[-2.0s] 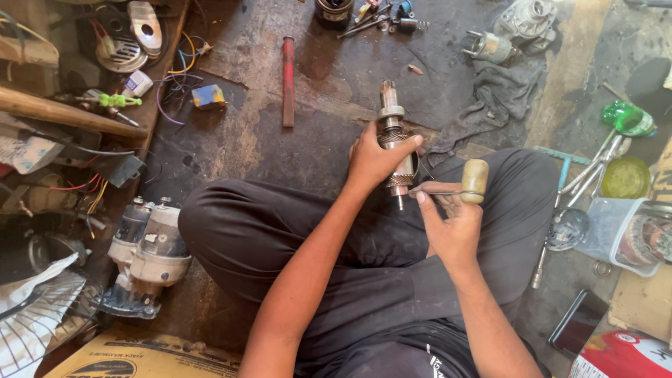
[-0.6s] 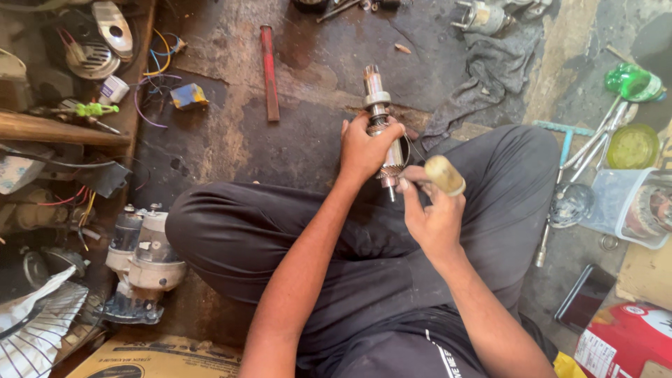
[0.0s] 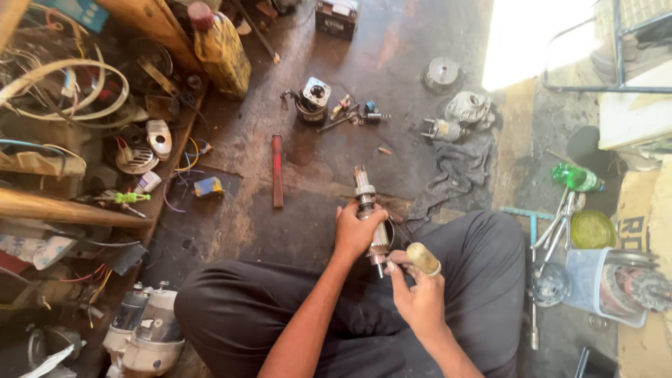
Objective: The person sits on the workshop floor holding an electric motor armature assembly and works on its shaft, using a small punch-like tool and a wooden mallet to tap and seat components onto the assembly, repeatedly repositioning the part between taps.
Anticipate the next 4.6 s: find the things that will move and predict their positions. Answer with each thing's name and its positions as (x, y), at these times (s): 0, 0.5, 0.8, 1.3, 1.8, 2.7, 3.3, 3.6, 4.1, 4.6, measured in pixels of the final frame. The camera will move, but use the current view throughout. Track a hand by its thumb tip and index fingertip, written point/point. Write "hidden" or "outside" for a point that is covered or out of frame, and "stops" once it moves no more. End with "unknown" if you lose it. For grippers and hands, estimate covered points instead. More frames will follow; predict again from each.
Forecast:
small wooden mallet: (423, 258) (424, 256) (425, 253) (430, 256) (433, 166) (402, 159) stops
thin metal punch-like tool: (403, 266) (403, 267) (405, 263) (410, 268) (415, 264) (426, 257) (417, 268) (412, 273) (409, 275) (404, 277)
left hand: (384, 210)/(375, 204) (382, 220)/(374, 217) (381, 217)/(373, 215) (382, 219)/(375, 217) (387, 218)/(378, 215) (391, 216)/(382, 213) (386, 217)/(378, 216) stops
right hand: (393, 261)/(392, 254) (391, 269)/(391, 263) (389, 266)/(388, 261) (390, 271)/(390, 266) (435, 202)/(446, 191) (405, 263)/(402, 256) (399, 261)/(397, 259) (392, 265)/(391, 258) (389, 262)/(387, 258) (386, 262)/(383, 255)

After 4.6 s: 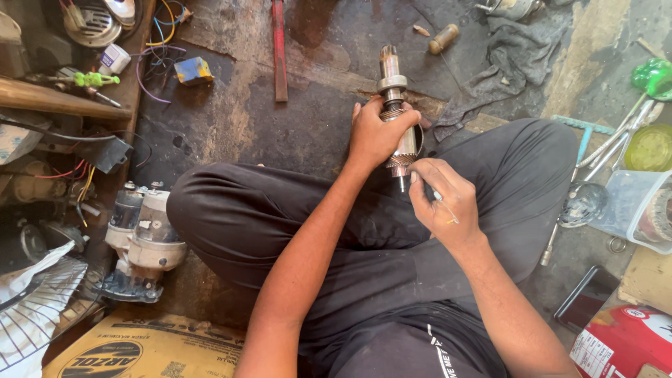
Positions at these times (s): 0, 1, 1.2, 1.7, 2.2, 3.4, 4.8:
right hand: (415, 175)/(413, 166) (418, 178)/(416, 169) (418, 179)/(416, 173) (418, 180)/(416, 170) (413, 189)/(412, 182) (416, 172)/(414, 166) (418, 174)/(416, 168)

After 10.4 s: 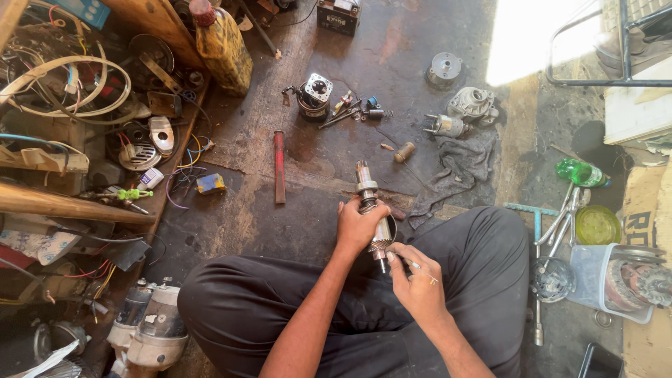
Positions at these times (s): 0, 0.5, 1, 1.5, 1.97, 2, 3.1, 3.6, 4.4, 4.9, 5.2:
thin metal punch-like tool: (414, 266) (416, 264) (412, 272) (408, 278) (404, 284) (404, 283) (408, 283) (408, 272) (410, 272) (425, 258) (424, 259)

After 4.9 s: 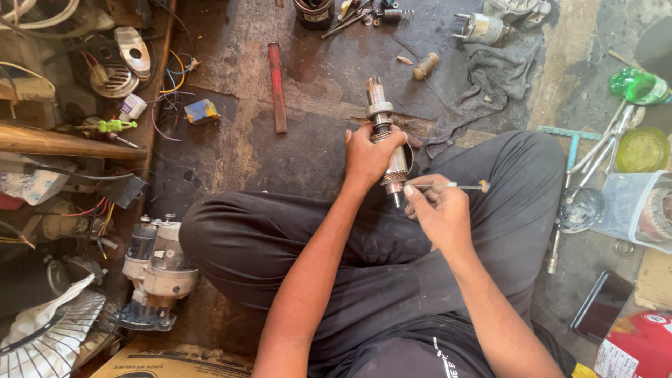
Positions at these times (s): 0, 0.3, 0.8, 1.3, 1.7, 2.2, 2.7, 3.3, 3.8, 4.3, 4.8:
thin metal punch-like tool: (447, 186) (446, 187) (435, 204) (429, 204) (434, 206) (435, 205) (435, 205) (434, 200) (436, 201) (432, 200) (427, 204)

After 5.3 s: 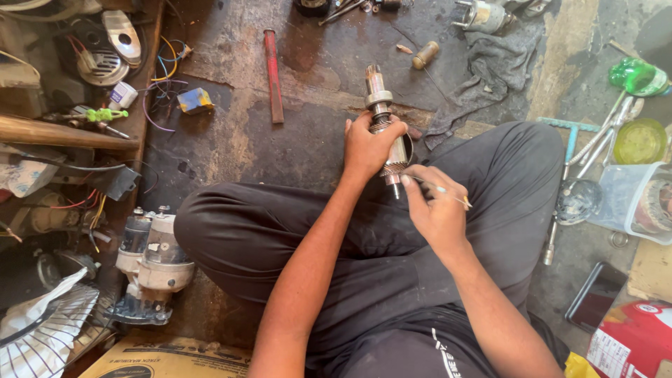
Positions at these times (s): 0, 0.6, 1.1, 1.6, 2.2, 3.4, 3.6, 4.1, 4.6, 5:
thin metal punch-like tool: (438, 189) (456, 191) (454, 189) (445, 183) (434, 177) (415, 192) (412, 191) (496, 188) (492, 209) (454, 189)
left hand: (400, 126)/(392, 125) (403, 121)/(404, 113) (394, 109)/(403, 115) (390, 108)/(399, 114) (388, 107)/(397, 115) (386, 109)/(388, 113) (386, 111)/(385, 115) (394, 124)/(367, 108) (440, 177)/(437, 173) (431, 182)/(427, 174)
right hand: (407, 177)/(408, 173) (415, 181)/(414, 179) (414, 179)/(416, 175) (404, 175)/(405, 171) (403, 173)/(401, 169) (397, 181)/(396, 173) (396, 179)/(396, 170) (443, 180)/(443, 173) (449, 188)/(451, 174) (464, 209)/(450, 178)

